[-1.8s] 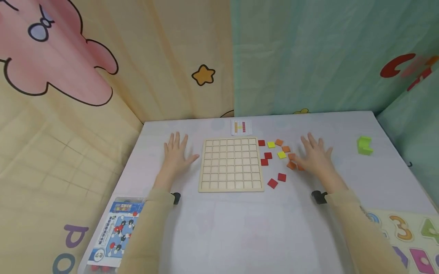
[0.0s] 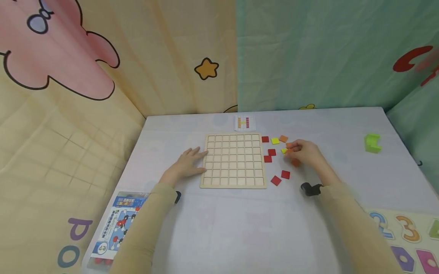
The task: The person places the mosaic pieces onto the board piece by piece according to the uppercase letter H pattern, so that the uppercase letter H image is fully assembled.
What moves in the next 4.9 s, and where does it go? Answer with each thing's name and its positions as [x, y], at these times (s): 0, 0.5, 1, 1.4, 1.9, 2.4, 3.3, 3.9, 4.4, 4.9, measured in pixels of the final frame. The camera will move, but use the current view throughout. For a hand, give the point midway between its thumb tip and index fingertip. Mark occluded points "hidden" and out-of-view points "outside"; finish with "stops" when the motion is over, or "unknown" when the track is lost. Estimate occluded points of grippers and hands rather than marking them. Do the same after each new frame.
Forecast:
orange square tile: [289, 151] [227, 143] [219, 143] stops
orange square tile: [297, 154] [297, 154] [297, 154] [297, 154] [297, 154] [297, 154] [297, 154] [297, 153] [285, 146] [232, 144]
right hand: [286, 151] [225, 141] [216, 143] [216, 143] [226, 135] [288, 134] [296, 151] [297, 154] [284, 145] [231, 143]

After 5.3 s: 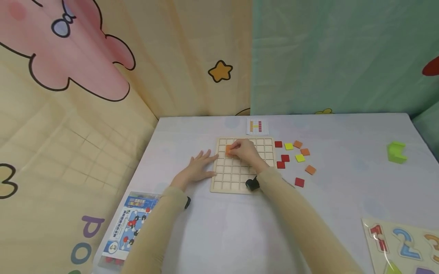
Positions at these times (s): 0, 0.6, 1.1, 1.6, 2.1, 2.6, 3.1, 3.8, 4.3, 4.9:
orange square tile: [310, 170] [310, 170] [310, 170] [310, 170] [310, 170] [309, 170] [308, 170] [286, 158] [243, 155] [227, 160]
right hand: [228, 151] [228, 153] [233, 154] [287, 151] [311, 163] [307, 168] [308, 170] [287, 157] [241, 154] [226, 159]

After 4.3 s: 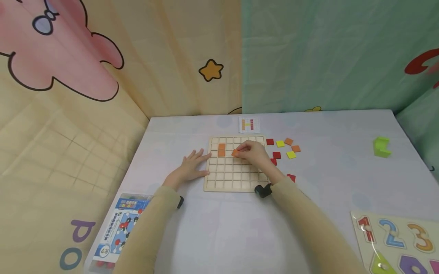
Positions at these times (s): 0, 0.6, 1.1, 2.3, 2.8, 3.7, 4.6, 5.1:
orange square tile: [236, 153] [221, 158] stops
orange square tile: [296, 148] [296, 148] [296, 148] [296, 148] [296, 148] [295, 149] [278, 151] [235, 161]
right hand: [234, 152] [219, 158] [219, 161] [259, 141] [294, 140] [294, 149] [277, 150] [233, 162]

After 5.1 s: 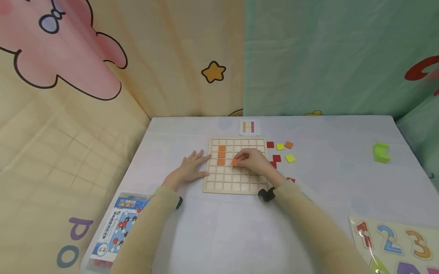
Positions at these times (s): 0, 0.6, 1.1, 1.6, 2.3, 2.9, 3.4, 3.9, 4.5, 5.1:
orange square tile: [235, 162] [220, 168] stops
orange square tile: [289, 145] [289, 145] [289, 145] [289, 145] [289, 145] [289, 145] [287, 147] [287, 146] [276, 143] [228, 165]
right hand: [233, 163] [218, 169] [218, 170] [220, 170] [270, 153] [293, 144] [287, 145] [287, 146] [274, 142] [226, 165]

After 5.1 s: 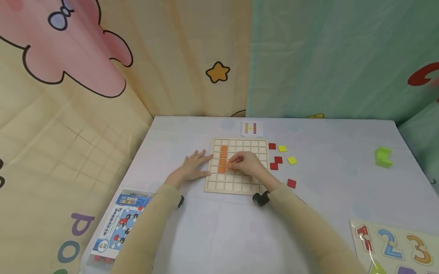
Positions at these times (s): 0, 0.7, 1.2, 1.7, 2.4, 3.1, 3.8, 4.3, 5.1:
orange square tile: [230, 165] [221, 177] stops
yellow square tile: [292, 161] [292, 161] [292, 161] [292, 161] [292, 161] [292, 160] [272, 153] [237, 156] [230, 162]
right hand: [228, 165] [218, 177] [219, 178] [237, 169] [294, 157] [289, 161] [272, 153] [236, 155] [229, 161]

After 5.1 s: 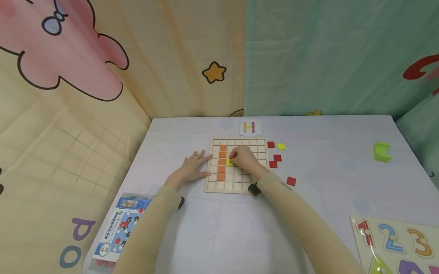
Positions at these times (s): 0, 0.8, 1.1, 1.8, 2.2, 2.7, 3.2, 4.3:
yellow square tile: [281, 146] [281, 146] [281, 146] [281, 147] [281, 147] [246, 155] [237, 162] [237, 162]
right hand: [228, 161] [275, 137] [284, 138] [279, 147] [278, 148] [245, 155] [236, 161] [268, 148]

